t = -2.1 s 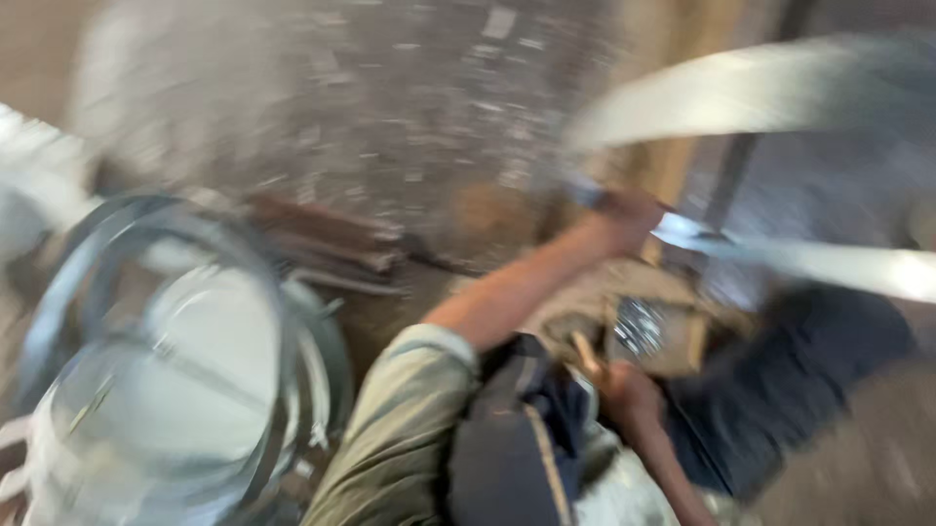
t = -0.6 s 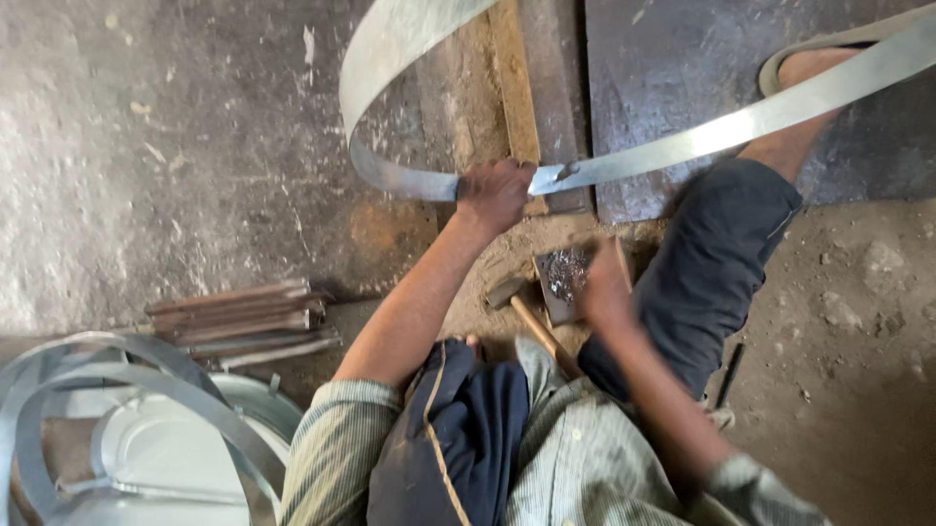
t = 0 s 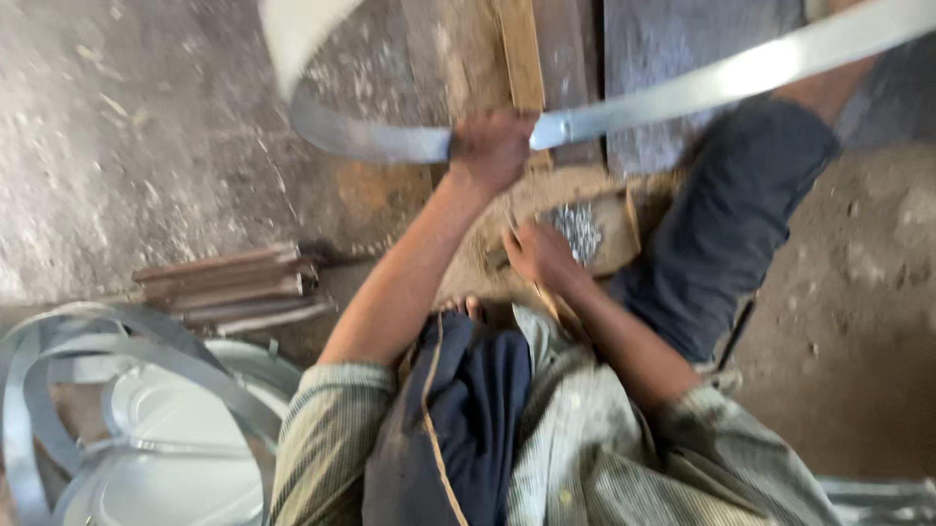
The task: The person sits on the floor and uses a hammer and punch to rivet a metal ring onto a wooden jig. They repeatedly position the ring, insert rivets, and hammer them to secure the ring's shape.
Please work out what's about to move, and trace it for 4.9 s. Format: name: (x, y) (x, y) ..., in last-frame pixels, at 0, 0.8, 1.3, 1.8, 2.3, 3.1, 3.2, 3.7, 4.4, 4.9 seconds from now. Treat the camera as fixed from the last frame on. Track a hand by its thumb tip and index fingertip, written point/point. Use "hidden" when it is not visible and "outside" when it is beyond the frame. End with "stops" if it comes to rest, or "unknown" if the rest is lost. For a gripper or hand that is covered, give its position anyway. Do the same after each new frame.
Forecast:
large galvanized metal ring: (570, 127) (562, 125) (540, 130) (562, 127) (561, 126) (576, 124) (569, 125) (559, 126) (581, 121) (578, 119)
wooden-handled hammer: (544, 297) (544, 297) (544, 297) (544, 297) (544, 297) (578, 228) (609, 190) (600, 165) (534, 281) (534, 281)
left hand: (533, 147)/(536, 125) (522, 146)/(522, 117) (532, 113)/(540, 84) (528, 134)/(537, 121) (524, 141)/(535, 126) (523, 138)/(536, 126) (522, 138)/(536, 125) (527, 139)/(542, 129) (540, 151)/(530, 123) (539, 150)/(528, 121)
right hand: (507, 237)/(522, 247) (594, 200)/(599, 198) (590, 164)/(600, 160) (582, 126)/(585, 115) (580, 111)/(586, 102) (583, 276)/(595, 284) (617, 239)/(620, 240) (613, 211)/(630, 232) (589, 197)/(608, 172) (589, 192)/(598, 172)

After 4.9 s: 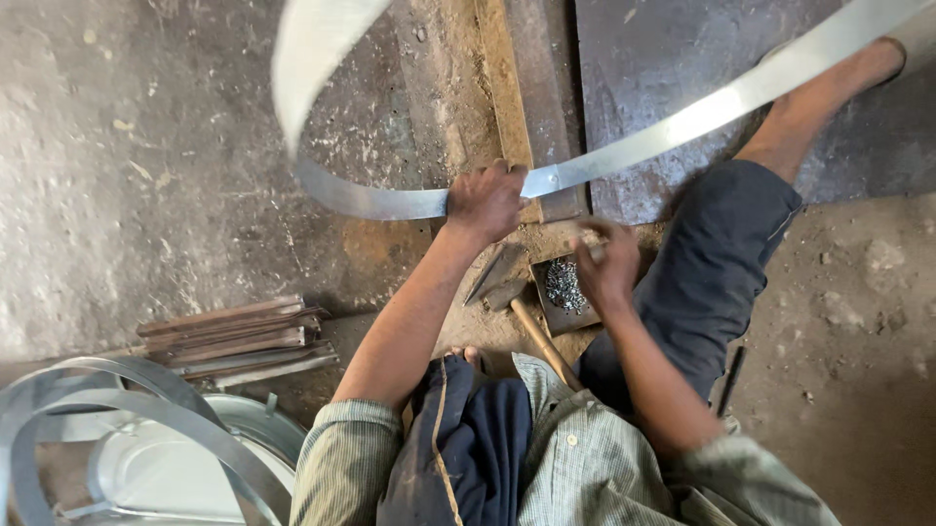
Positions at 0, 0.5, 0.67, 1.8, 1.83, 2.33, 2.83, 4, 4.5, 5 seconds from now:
large galvanized metal ring: (560, 177) (563, 178) (560, 179) (558, 175) (561, 175) (563, 175) (559, 173) (540, 168) (544, 179) (557, 173)
wooden-handled hammer: (529, 324) (528, 313) (559, 280) (603, 215) (616, 210) (577, 230) (581, 234) (525, 324) stops
left hand: (527, 203)/(517, 180) (518, 205)/(518, 184) (519, 199)/(527, 184) (522, 193)/(516, 187) (521, 193)/(516, 186) (522, 184)/(521, 181) (522, 192)/(523, 182) (516, 183)/(507, 150) (499, 199)/(500, 180) (503, 195)/(507, 176)
right hand: (575, 240)/(582, 222) (540, 345)/(555, 356) (574, 318)/(578, 322) (606, 254)/(612, 267) (626, 255)/(631, 268) (604, 266)/(613, 276) (610, 268)/(622, 287) (552, 176)/(564, 153) (564, 194)/(589, 180) (587, 182)/(619, 160)

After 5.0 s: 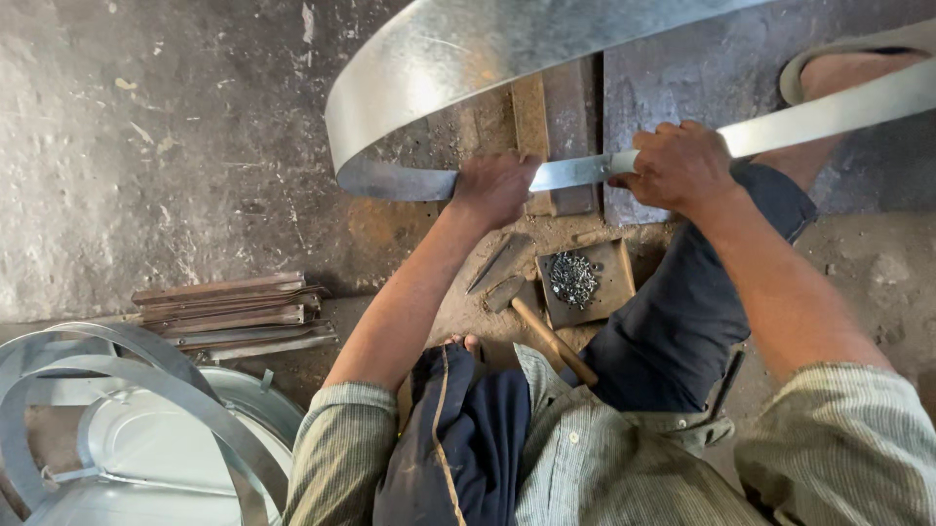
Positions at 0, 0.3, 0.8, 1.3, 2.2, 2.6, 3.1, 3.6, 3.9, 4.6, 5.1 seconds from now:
large galvanized metal ring: (579, 171) (585, 172) (587, 167) (598, 156) (585, 172) (586, 174) (586, 175) (583, 175) (580, 175) (588, 174) (590, 175)
slim steel punch: (488, 263) (488, 263) (488, 263) (488, 263) (488, 263) (488, 263) (488, 263) (492, 253) (494, 248) (563, 161) (570, 157)
left hand: (521, 189)/(527, 170) (526, 182)/(536, 172) (538, 197)/(540, 162) (539, 183)/(553, 148) (539, 202)/(551, 170) (538, 202)/(549, 173) (536, 196)/(549, 169) (533, 241)/(533, 228) (490, 259)/(483, 245) (571, 172)/(568, 156) (572, 175)/(569, 156)
right hand: (610, 182)/(646, 162) (622, 200)/(628, 186) (597, 278)/(596, 275) (574, 189)/(579, 192) (605, 169)/(599, 169) (603, 173)/(597, 180) (602, 178)/(598, 184) (604, 175)/(612, 189) (602, 174)/(609, 188) (604, 171)/(609, 173) (605, 171)/(613, 176)

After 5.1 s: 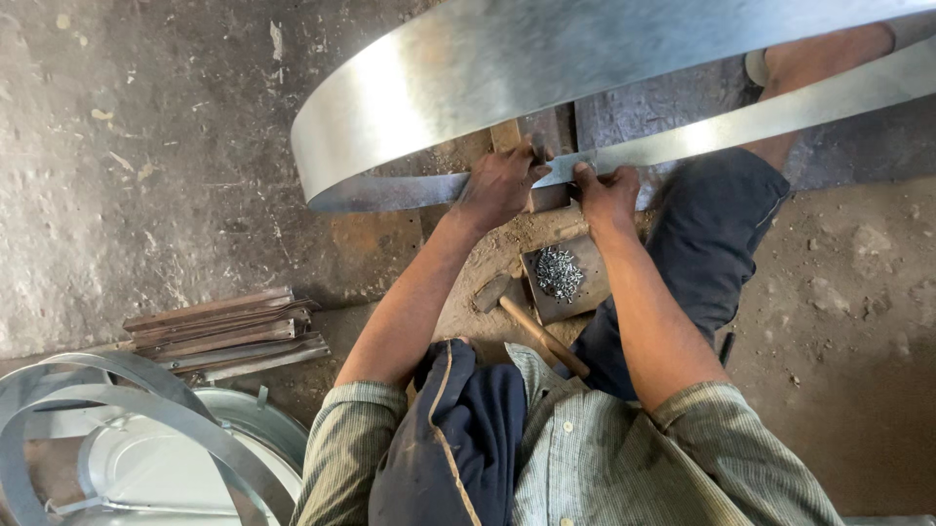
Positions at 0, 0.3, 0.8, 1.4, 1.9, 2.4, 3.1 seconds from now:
large galvanized metal ring: (565, 168) (570, 166) (582, 132) (577, 161) (575, 159) (574, 158) (567, 163)
wooden-handled hammer: (524, 320) (524, 320) (512, 311) (639, 244) (642, 201) (650, 211) (601, 211)
slim steel punch: (541, 152) (548, 157) (550, 157) (554, 157) (560, 153) (562, 152) (553, 154)
left hand: (545, 169)/(541, 151) (548, 174)/(545, 155) (540, 172)/(548, 145) (549, 170)/(554, 149) (550, 164)/(559, 135) (549, 167)/(561, 142) (535, 173)/(545, 143)
right hand: (580, 163)/(589, 168) (578, 167)/(581, 173) (530, 325)/(551, 322) (644, 285)/(638, 308) (663, 246)/(663, 274) (677, 258)/(667, 277) (598, 257)/(603, 267)

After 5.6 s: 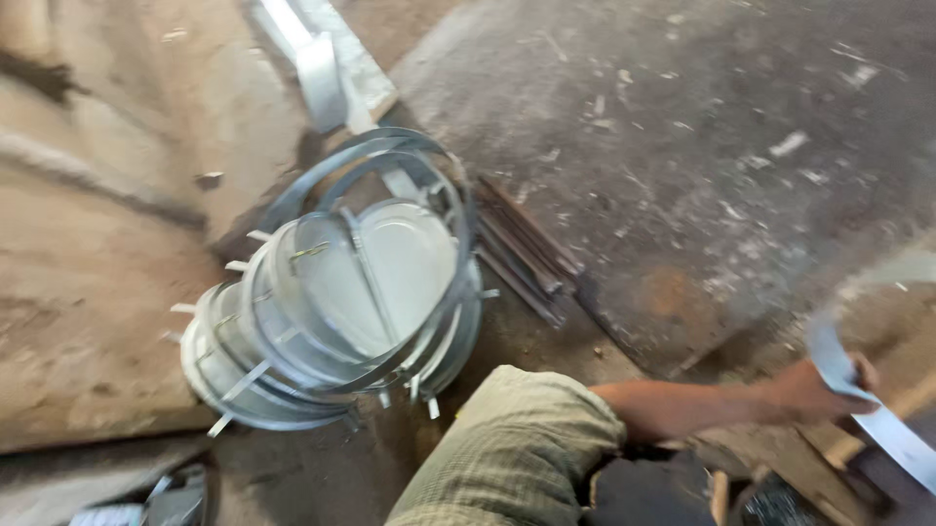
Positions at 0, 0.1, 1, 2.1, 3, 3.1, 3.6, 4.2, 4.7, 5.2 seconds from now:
large galvanized metal ring: (899, 441) (921, 456) (928, 487) (908, 462) (920, 475) (920, 476) (916, 472) (911, 461) outside outside
wooden-handled hammer: (720, 494) (720, 494) (720, 494) (720, 494) (720, 494) (722, 508) outside outside (717, 508) (742, 517)
slim steel punch: hidden hidden (849, 393) (855, 392) (851, 393) (850, 392) (846, 390) (852, 389) (853, 382) (865, 376)
left hand: (914, 413)/(894, 394) (911, 405)/(891, 392) (860, 422)/(846, 402) (875, 426)/(859, 406) (869, 422)/(854, 405) (868, 424)/(851, 404) (867, 424)/(852, 404) (873, 419)/(860, 401) (874, 415)/(860, 391) (898, 411)/(875, 388)

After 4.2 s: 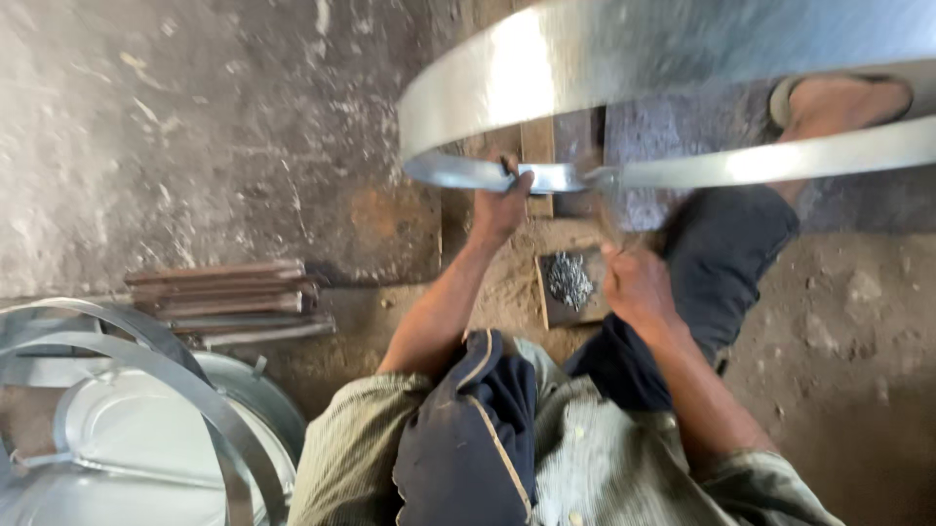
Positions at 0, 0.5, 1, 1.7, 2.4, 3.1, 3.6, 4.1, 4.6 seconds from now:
large galvanized metal ring: (565, 177) (580, 177) (578, 164) (582, 170) (572, 166) (575, 170) (570, 170) (599, 166) (590, 168)
wooden-handled hammer: (603, 212) (527, 313) (531, 314) (536, 307) (600, 214) (625, 216) (593, 227) (666, 248) (646, 193)
right hand: (609, 255)/(614, 263) (536, 342)/(551, 341) (565, 187)/(569, 174) (546, 343)/(560, 351) (615, 237)/(626, 258) (636, 259)/(641, 278) (605, 267)/(610, 288) (645, 288)/(637, 316) (630, 235)/(626, 262)

